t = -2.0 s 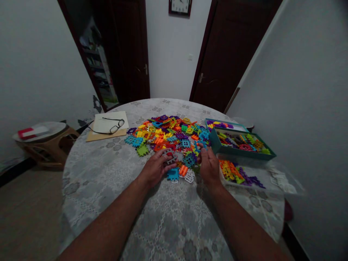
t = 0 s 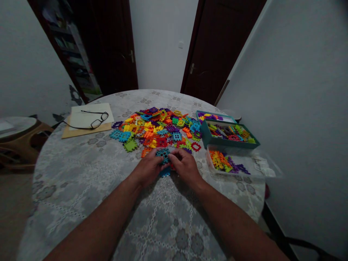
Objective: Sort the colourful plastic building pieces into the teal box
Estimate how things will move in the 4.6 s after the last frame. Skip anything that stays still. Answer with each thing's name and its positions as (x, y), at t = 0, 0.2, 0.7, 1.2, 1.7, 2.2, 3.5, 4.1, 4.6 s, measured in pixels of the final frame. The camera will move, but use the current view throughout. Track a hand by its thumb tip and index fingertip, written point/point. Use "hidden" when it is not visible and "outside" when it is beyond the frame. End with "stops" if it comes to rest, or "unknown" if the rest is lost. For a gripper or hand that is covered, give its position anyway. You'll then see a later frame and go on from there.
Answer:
stack of mixed-colour building pieces: (162, 157) (159, 153) (157, 154) (160, 157) (157, 154) (157, 154) (163, 155) (169, 152) (217, 123)
purple square piece: hidden (185, 152) (184, 154) (163, 155) (158, 152) (158, 152) hidden hidden hidden
left hand: (167, 158)/(166, 150) (162, 155)/(161, 147) (157, 158)/(158, 146) (162, 158)/(162, 148) (158, 154)/(158, 145) (160, 155)/(160, 146) (161, 158)/(161, 146) (169, 154)/(168, 144) (165, 152)/(162, 145)
right hand: (170, 154)/(169, 157) (186, 147)/(182, 145) (188, 152)/(185, 150) (168, 155)/(169, 155) (186, 150)/(187, 142) (186, 145)/(185, 142) (164, 158)/(166, 147) (169, 154)/(171, 143) (219, 119)/(220, 120)

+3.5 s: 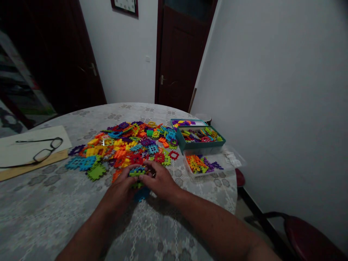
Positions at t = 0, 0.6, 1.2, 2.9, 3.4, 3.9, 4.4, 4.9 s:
stack of mixed-colour building pieces: (138, 175) (144, 171) (189, 129) hidden hidden hidden hidden hidden
light blue square piece: (142, 194) (142, 194) (142, 194) (142, 194) (143, 192) (134, 182) stops
orange ridged piece: (153, 183) (153, 183) (153, 183) (153, 183) (153, 183) (153, 183) (153, 181) (189, 122)
left hand: (135, 179)/(134, 166) (143, 172)/(142, 162) (139, 171)/(136, 164) (128, 173)/(130, 171) (145, 200)/(145, 185) (138, 185)/(142, 174) (139, 186)/(141, 175) (140, 184)/(138, 177)
right hand: (139, 178)/(141, 165) (144, 172)/(145, 160) (190, 126)/(191, 126) unknown

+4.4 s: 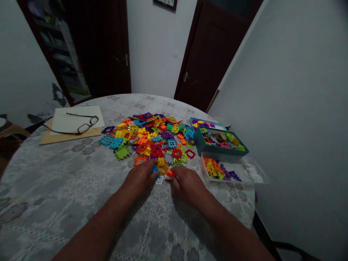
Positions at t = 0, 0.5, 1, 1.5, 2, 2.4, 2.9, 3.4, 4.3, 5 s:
light blue square piece: (156, 171) (156, 171) (156, 171) (157, 165) (157, 167) (154, 163) (158, 166) hidden hidden hidden
orange ridged piece: (170, 173) (213, 123) hidden hidden hidden hidden hidden hidden hidden hidden
stack of yellow, green, red and grey pieces: hidden hidden hidden (162, 168) (160, 169) (154, 165) (159, 167) (157, 166) (155, 170) (151, 166)
left hand: (156, 174)/(159, 164) (158, 172)/(157, 166) (162, 166)/(162, 162) (162, 169)/(162, 163) (163, 171)/(162, 163) (154, 166)/(152, 157) (157, 167)/(159, 160) (158, 168)/(160, 160) (158, 164)/(158, 160) (152, 158)/(152, 158)
right hand: (175, 178)/(171, 176) (213, 121)/(212, 119) (165, 163)/(163, 165) unknown

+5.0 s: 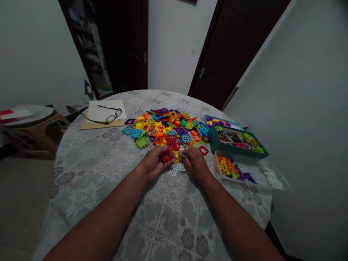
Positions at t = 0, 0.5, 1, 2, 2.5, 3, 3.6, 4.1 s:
stack of yellow, green, red and grey pieces: (166, 156) (170, 157) (174, 154) (242, 132) hidden hidden hidden hidden
right hand: (185, 157)/(181, 153) (176, 163)/(169, 156) (178, 158)/(178, 148) (241, 127)/(241, 129) unknown

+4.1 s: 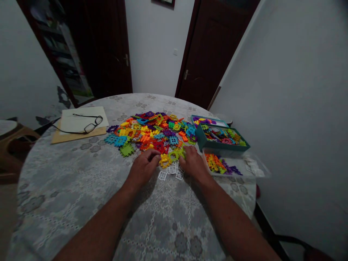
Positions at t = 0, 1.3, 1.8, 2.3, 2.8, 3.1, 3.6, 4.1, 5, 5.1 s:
stack of green and yellow pieces: (178, 153) (156, 158) (156, 159) (161, 165) (161, 166) (150, 158) (153, 159) (159, 163) stops
left hand: (160, 156)/(161, 157) (159, 159)/(158, 154) (159, 161)/(158, 155) (166, 166)/(166, 159) (165, 166)/(165, 159) (152, 158)/(152, 151) (153, 160)/(153, 151) (159, 166)/(161, 155) stops
right hand: (182, 157)/(182, 147) (178, 159)/(178, 149) (178, 158)/(174, 152) (169, 163)/(163, 159) (168, 161)/(165, 160) (170, 160)/(168, 153) (173, 158)/(172, 154) (170, 159)/(167, 155) (172, 157)/(174, 153) (169, 160)/(171, 158)

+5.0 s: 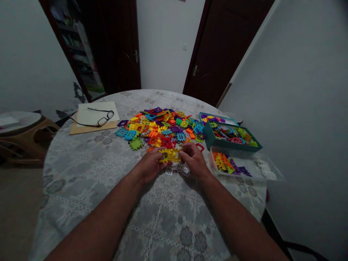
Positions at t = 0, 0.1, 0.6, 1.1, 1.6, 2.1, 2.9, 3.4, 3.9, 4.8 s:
stack of green and yellow pieces: (165, 157) (167, 157) (168, 158) (166, 157) (165, 158) (167, 159) (172, 152) (203, 140) (253, 128) (243, 130)
left hand: (166, 158)/(168, 149) (167, 159)/(169, 150) (168, 162)/(171, 152) (165, 159)/(167, 150) (165, 159)/(168, 149) (168, 157)/(171, 151) (170, 157)/(171, 145) (169, 149)/(169, 144) (170, 149)/(168, 145) (171, 153)/(170, 148)
right hand: (180, 153)/(181, 149) (176, 155)/(178, 154) (176, 153)/(175, 152) (186, 144)/(185, 136) (183, 153)/(180, 148) (173, 165)/(166, 149) (168, 157)/(169, 151) (201, 143)/(200, 141) (254, 127)/(258, 126) (244, 128)/(247, 127)

